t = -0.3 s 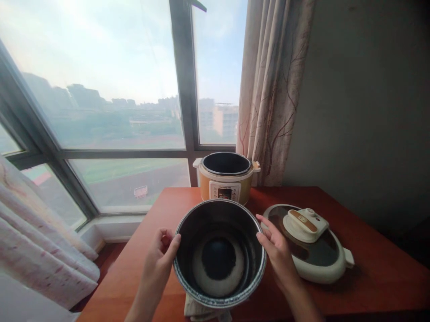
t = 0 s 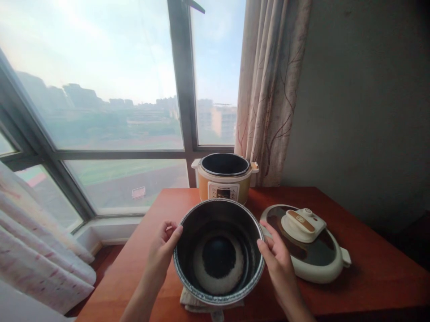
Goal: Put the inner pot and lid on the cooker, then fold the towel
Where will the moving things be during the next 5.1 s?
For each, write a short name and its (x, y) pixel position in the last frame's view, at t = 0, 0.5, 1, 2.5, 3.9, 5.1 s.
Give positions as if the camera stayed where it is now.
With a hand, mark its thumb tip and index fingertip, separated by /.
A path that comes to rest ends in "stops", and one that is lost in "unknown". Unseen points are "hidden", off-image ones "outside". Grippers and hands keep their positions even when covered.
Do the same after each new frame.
orange inner pot with black interior: (218, 253) (225, 193) (223, 143) (222, 172) stops
orange and white electric cooker body: (224, 181) (224, 181) (224, 181) (222, 195) (223, 203) (223, 204)
left hand: (184, 226)/(177, 232) (180, 170)/(169, 170) (196, 134)/(190, 126) (200, 165)/(204, 164) (198, 169)/(198, 165) (190, 168)/(193, 166)
right hand: (259, 238)/(259, 221) (273, 174)/(272, 157) (252, 137)/(253, 129) (250, 167)/(249, 165) (251, 171)/(248, 171) (288, 213)/(292, 211)

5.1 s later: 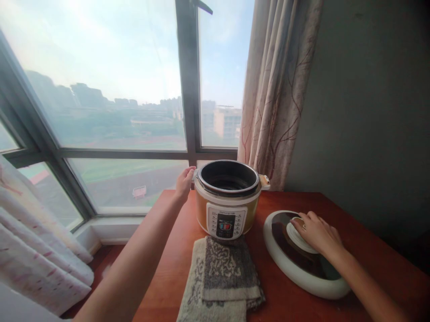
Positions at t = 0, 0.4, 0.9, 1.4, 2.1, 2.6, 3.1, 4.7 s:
white and brown cooker lid: (306, 250) (308, 251) (325, 227) (247, 175) (227, 177) (228, 177) (228, 178) (301, 187)
right hand: (294, 220)/(297, 218) (293, 225)/(296, 221) (324, 192)/(325, 194) (246, 150)/(249, 144) (217, 157)/(223, 157) (216, 156)/(225, 156) (217, 157)/(225, 158) (273, 177)/(267, 183)

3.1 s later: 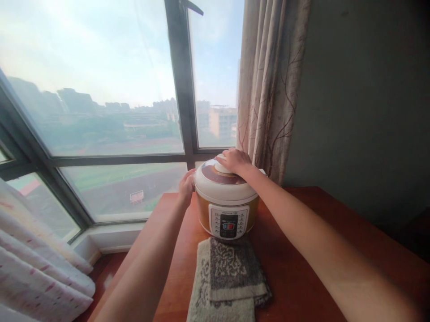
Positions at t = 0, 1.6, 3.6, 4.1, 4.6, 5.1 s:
orange and white electric cooker body: (228, 210) (229, 211) (294, 220) stops
white and brown cooker lid: (228, 178) (299, 183) stops
left hand: (194, 177)/(197, 171) (194, 173)/(199, 173) (254, 185)/(251, 177) (217, 237)/(219, 231) (219, 294)/(228, 281) (216, 295)/(222, 274)
right hand: (215, 158)/(223, 158) (271, 175)/(265, 181) unknown

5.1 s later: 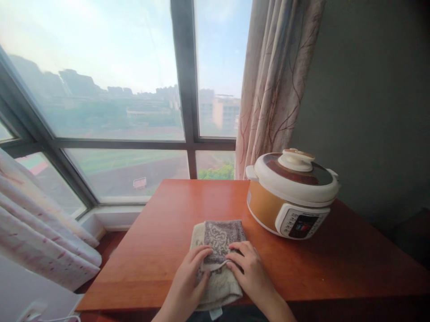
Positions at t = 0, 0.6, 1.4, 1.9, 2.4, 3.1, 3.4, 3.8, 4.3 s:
gray and cream patterned towel: (218, 259) (218, 258) (219, 258) (221, 258) (215, 262) (223, 237) (228, 251) (231, 260) (232, 263)
left hand: (208, 269)/(214, 253) (208, 275)/(214, 257) (207, 263)/(211, 262) (214, 270)/(220, 267) (204, 256)/(205, 242) (197, 233)/(213, 245) (185, 224)/(211, 228) (206, 223)/(205, 215) (223, 227)/(223, 216)
right hand: (230, 263)/(224, 262) (229, 248)/(226, 258) (244, 253)/(239, 239) (234, 234)/(237, 223) (224, 251)/(233, 224) (234, 221)/(227, 189) (243, 246)/(227, 207) (249, 254)/(240, 236) (221, 215)/(221, 211)

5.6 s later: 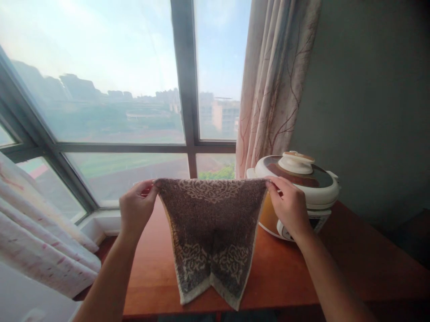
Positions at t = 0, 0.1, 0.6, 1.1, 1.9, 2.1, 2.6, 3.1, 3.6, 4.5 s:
gray and cream patterned towel: (212, 234) (213, 234) (219, 235) (222, 235) (223, 229) (223, 204) (222, 183) (224, 193) (224, 184) (234, 197)
left hand: (159, 183)/(159, 183) (159, 182)/(157, 181) (159, 180)/(159, 175) (161, 187)/(163, 185) (165, 172)/(162, 162) (166, 157)/(161, 149) (162, 148)/(165, 143) (167, 140)/(168, 140) (158, 131)/(161, 130) (175, 141)/(176, 135)
right hand: (269, 183)/(263, 181) (271, 182)/(265, 179) (280, 174)/(275, 172) (279, 177)/(275, 175) (282, 170)/(278, 163) (282, 153)/(281, 148) (282, 150)/(282, 144) (293, 156)/(290, 150) (298, 159)/(300, 157) (307, 162)/(320, 160)

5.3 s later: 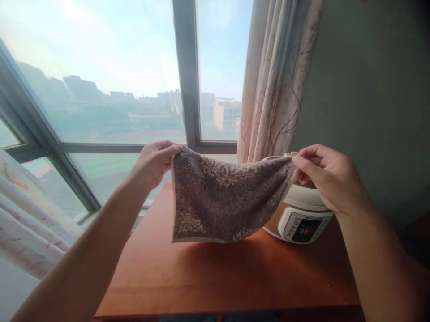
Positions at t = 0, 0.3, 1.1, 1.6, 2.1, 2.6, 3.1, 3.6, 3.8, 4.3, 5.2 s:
gray and cream patterned towel: (225, 197) (231, 233) (216, 222) (197, 219) (202, 211) (231, 203) (240, 215) (246, 235) (228, 248) (221, 245) (221, 268)
left hand: (187, 147)/(182, 153) (238, 165)/(227, 167) (213, 167)/(205, 162) (196, 164)/(189, 158) (190, 160)/(183, 156) (197, 155)/(194, 158) (209, 153)/(204, 160) (211, 151)/(207, 161) (208, 169)/(204, 175) (207, 184)/(203, 188) (196, 309)/(206, 297)
right hand: (289, 157)/(296, 161) (243, 166)/(250, 168) (238, 194)/(233, 185) (222, 204)/(217, 197) (239, 182)/(242, 183) (251, 165)/(257, 149) (254, 164)/(258, 158) (266, 152)/(261, 160) (238, 171)/(237, 176) (231, 187)/(225, 186) (253, 299)/(244, 288)

